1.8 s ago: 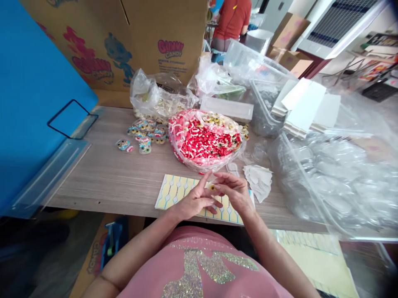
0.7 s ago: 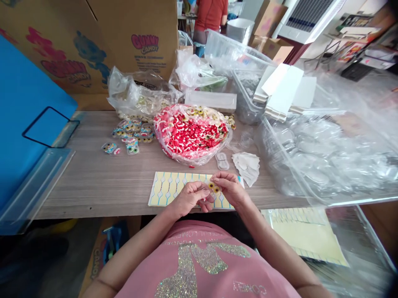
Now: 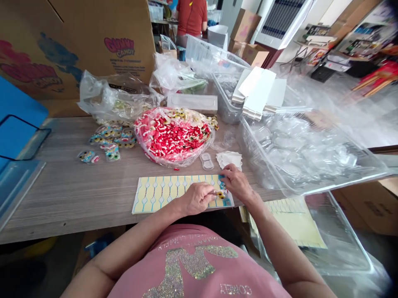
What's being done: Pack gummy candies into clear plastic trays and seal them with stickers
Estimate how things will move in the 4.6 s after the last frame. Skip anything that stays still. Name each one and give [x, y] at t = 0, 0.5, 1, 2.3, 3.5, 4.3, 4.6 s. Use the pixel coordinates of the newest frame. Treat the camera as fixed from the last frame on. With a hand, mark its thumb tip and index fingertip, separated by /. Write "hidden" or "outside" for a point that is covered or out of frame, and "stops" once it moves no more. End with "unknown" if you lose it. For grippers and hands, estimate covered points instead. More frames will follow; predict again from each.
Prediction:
small clear tray of gummy candies: [220, 195] [222, 188] [222, 188] [221, 183] [204, 195] [199, 193] [197, 191]
blue sealing sticker: [225, 193] [225, 193] [224, 194] [237, 188] [199, 203] [194, 201] [192, 198]
left hand: [217, 198]/[214, 200] [220, 191]/[220, 194] [219, 191]/[222, 192] [218, 185]/[220, 189] [198, 203]/[202, 200] [196, 195]/[195, 198] [196, 189]/[194, 192]
right hand: [223, 177]/[219, 176] [224, 177]/[217, 175] [222, 179]/[221, 180] [237, 192]/[235, 193] [207, 191]/[204, 196] [202, 187]/[206, 178] [203, 186]/[208, 184]

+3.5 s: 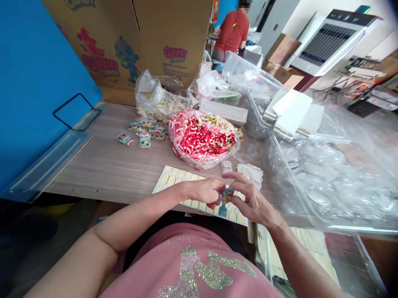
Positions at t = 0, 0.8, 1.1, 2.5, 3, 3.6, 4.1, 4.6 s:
small clear tray of gummy candies: [226, 197] [221, 194] [219, 192] [192, 170] [149, 154] [132, 165] [135, 161] [136, 165]
blue sealing sticker: [225, 202] [219, 199] [217, 196] [178, 180] [128, 158] [120, 160] [121, 158] hidden
left hand: [219, 203]/[223, 202] [218, 195]/[217, 198] [219, 190]/[216, 192] [186, 174]/[184, 165] [141, 156]/[145, 158] [134, 161]/[138, 164] [131, 158]/[134, 158] [135, 164]/[138, 162]
right hand: [230, 194]/[226, 198] [224, 189]/[230, 182] [225, 189]/[231, 188] [191, 179]/[193, 173] [149, 166]/[151, 161] unknown

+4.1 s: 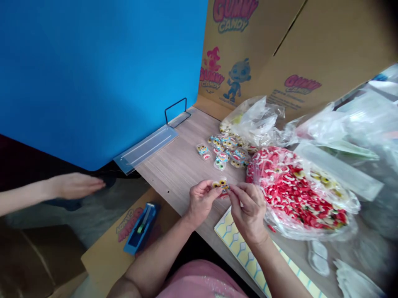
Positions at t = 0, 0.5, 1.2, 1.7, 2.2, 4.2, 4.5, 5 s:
small clear tray of gummy candies: [221, 188] [221, 194] [218, 194] [218, 194] [223, 194] [221, 145] hidden hidden
sticker sheet with yellow backing: [252, 259] [252, 259] [252, 259] [252, 259] [252, 259] [252, 259] [252, 259] [274, 274]
left hand: [224, 188]/[222, 184] [224, 194]/[223, 190] [220, 194]/[221, 189] [219, 194]/[220, 189] [225, 200]/[220, 179] [231, 163]/[229, 143] [225, 175]/[223, 153] [238, 248]/[245, 205]
right hand: [230, 191]/[226, 188] [225, 197]/[221, 198] [222, 195]/[220, 198] [221, 193]/[218, 194] [226, 195]/[224, 199] [261, 248]/[256, 240] [285, 258]/[277, 247] outside/[329, 295]

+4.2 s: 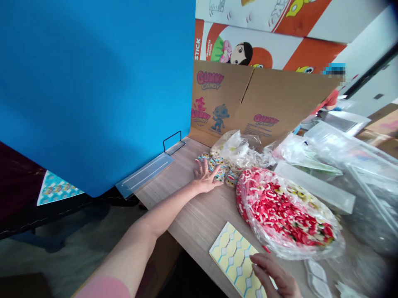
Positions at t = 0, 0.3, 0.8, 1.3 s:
sticker sheet with yellow backing: [241, 266] [241, 266] outside outside
left hand: [222, 184]/[218, 166] [217, 195]/[213, 175] [235, 273]/[237, 225] [236, 273]/[242, 230]
right hand: [255, 268]/[250, 261] [278, 276]/[272, 267] outside outside

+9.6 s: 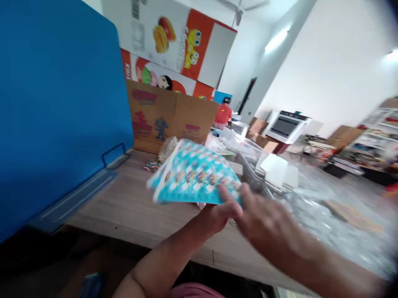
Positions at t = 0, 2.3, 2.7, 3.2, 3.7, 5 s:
stack of blue sticker sheets: [196, 175] outside outside stops
full blue sticker sheet: hidden outside outside [276, 285] [209, 202] [172, 226]
left hand: [236, 214]/[240, 182] [239, 257]/[239, 253] [239, 259]/[241, 259] unknown
right hand: [240, 218]/[224, 201] outside outside/[290, 292] unknown

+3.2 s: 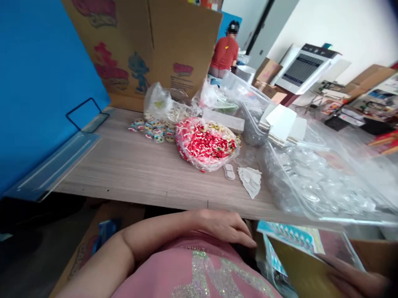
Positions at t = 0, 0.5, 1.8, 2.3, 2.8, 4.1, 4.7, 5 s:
full blue sticker sheet: [262, 228] [196, 167] [164, 186] [167, 188] [171, 193] [160, 187] [157, 181] [157, 197]

